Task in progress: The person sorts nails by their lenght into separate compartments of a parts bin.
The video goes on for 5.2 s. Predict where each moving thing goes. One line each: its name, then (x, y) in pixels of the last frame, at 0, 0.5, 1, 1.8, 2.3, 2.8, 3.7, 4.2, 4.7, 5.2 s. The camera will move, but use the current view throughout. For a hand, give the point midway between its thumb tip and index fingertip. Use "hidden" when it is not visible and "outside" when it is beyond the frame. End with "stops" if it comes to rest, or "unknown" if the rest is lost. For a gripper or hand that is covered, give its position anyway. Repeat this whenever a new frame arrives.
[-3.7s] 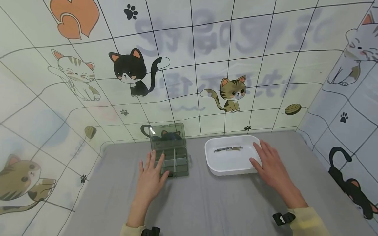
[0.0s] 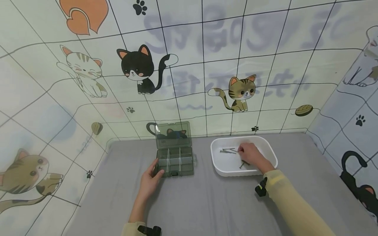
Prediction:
long thin silver nail: (231, 149) (232, 148) (227, 146) (200, 152) (190, 160) (188, 164) (190, 169) stops
right hand: (242, 153) (239, 150) (233, 148) (207, 154) (196, 161) (193, 163) (200, 159) (213, 153) (225, 151) (240, 149)

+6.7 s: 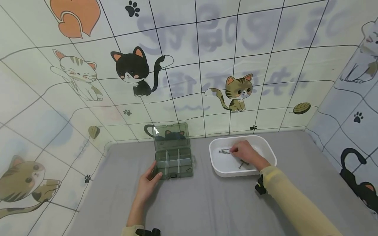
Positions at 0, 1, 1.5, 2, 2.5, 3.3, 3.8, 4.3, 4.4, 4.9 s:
long thin silver nail: (226, 149) (226, 150) (226, 150) (221, 149) (210, 151) (193, 158) (188, 161) (188, 170) stops
right hand: (234, 154) (236, 156) (235, 154) (229, 152) (217, 154) (200, 160) (195, 163) (192, 161) (193, 160) (202, 156)

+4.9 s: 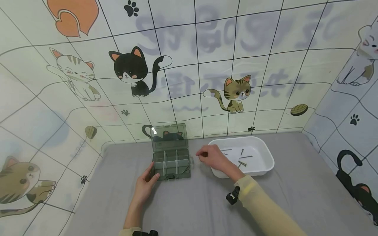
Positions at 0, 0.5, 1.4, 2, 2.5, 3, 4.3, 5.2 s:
long thin silver nail: (226, 149) (226, 149) (226, 149) (223, 150) (223, 153) (223, 154) (222, 150) (212, 150)
right hand: (201, 157) (218, 153) (229, 151) (229, 151) (230, 153) (231, 155) (229, 154) (219, 152)

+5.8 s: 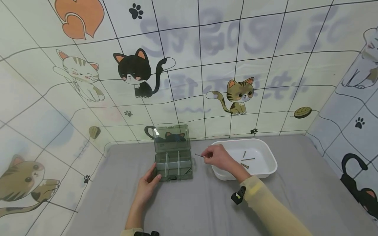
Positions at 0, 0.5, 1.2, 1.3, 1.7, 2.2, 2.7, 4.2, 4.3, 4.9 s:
long thin silver nail: (200, 155) (187, 162) (187, 172) stops
right hand: (207, 158) (195, 164) (195, 159) (198, 158) (212, 154) (222, 152) (228, 150) (228, 157) stops

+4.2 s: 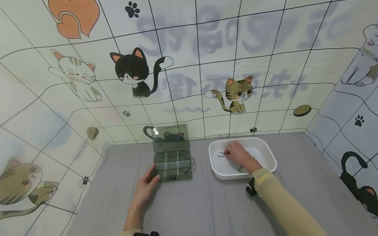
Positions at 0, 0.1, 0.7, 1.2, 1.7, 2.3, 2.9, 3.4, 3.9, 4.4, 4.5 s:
thin silver nail: (223, 153) (223, 154) (222, 151) (218, 152) (200, 152) (191, 158) (186, 163) (185, 171) stops
right hand: (228, 156) (228, 157) (227, 155) (221, 155) (207, 155) (197, 159) (192, 162) (191, 160) (205, 156) (223, 154) (227, 153)

